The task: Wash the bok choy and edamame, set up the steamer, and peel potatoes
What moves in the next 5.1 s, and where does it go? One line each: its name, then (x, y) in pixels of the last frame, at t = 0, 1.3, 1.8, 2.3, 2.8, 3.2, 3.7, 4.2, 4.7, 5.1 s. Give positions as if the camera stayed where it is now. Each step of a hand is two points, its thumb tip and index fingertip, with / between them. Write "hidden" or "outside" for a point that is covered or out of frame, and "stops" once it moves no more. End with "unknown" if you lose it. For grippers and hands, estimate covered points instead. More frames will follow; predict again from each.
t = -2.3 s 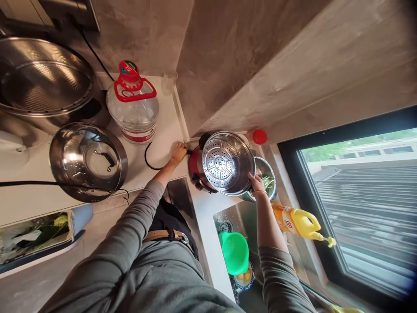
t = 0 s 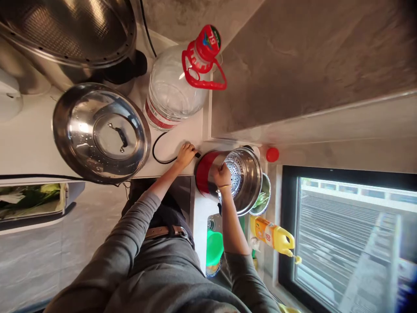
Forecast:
red and steel electric steamer pot: (228, 178) (221, 183) (222, 180) (224, 175) (222, 174) (225, 175) (231, 172) (234, 170) (241, 169) (250, 168)
black power cord with plug: (196, 154) (196, 159) (197, 160) (194, 161) (196, 161) (195, 162) (196, 158) (194, 157) (201, 150) (209, 144)
left hand: (194, 153)/(197, 153) (196, 159)/(198, 159) (195, 161)/(197, 162) (193, 163)/(194, 163) (195, 164)/(196, 163) (195, 165)/(196, 165) (194, 160)/(193, 160) (193, 160)/(192, 161) (197, 151)/(197, 153) (205, 145)/(207, 146)
right hand: (213, 167)/(214, 167) (213, 211)/(211, 203) (215, 171)/(215, 174) (222, 177)/(222, 179) (221, 177)/(219, 176) (216, 177)/(213, 174) (220, 175)/(218, 173) (215, 172)/(213, 170) (218, 159)/(215, 158) (223, 148)/(222, 152)

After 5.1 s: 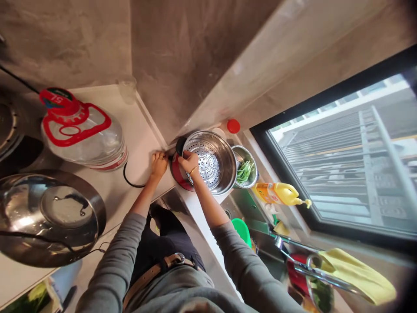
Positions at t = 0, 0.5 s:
red and steel electric steamer pot: (205, 163) (225, 168)
black power cord with plug: (168, 157) (193, 169)
left hand: (167, 160)/(171, 158) (217, 175)/(222, 173)
right hand: (178, 156)/(180, 160) (229, 177)/(226, 173)

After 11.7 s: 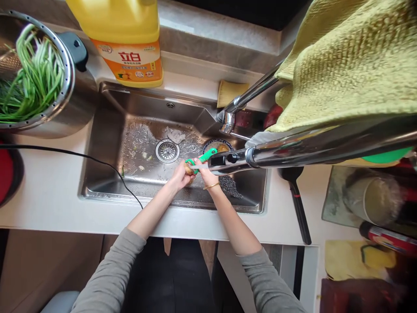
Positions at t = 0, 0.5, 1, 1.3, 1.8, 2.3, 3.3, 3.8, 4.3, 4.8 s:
potato: (189, 169) (177, 171) (172, 167) (172, 170) (171, 171) stops
green vegetable peeler: hidden hidden (192, 153) (186, 162) (198, 154) (183, 156) (186, 154) (188, 153) (183, 158) (199, 153)
left hand: (185, 159)/(191, 163) (174, 164)/(178, 166) (164, 158)/(174, 160) (169, 158)/(174, 165) (167, 162)/(173, 162) (167, 161)/(172, 166) (167, 160)/(172, 166) (166, 163)/(171, 167) (169, 159)/(170, 166) (167, 160)/(174, 164)

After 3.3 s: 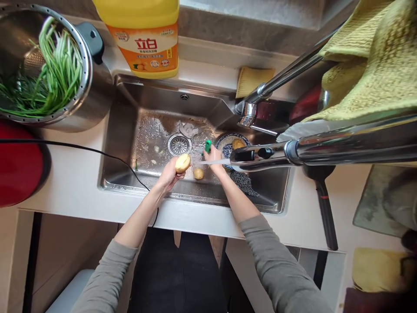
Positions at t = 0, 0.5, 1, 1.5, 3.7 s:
green vegetable peeler: (201, 149) (202, 148) (198, 152) (214, 148) (205, 152)

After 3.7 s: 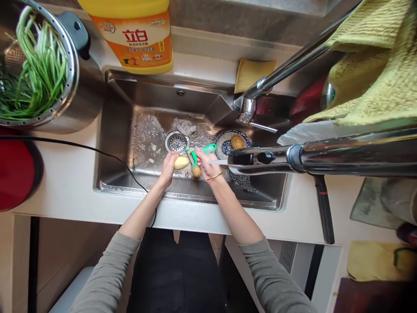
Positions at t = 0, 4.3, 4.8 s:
potato: (182, 162) (181, 159) (191, 159)
left hand: (178, 154)/(179, 155) (171, 144)/(184, 154) (188, 147)/(197, 153)

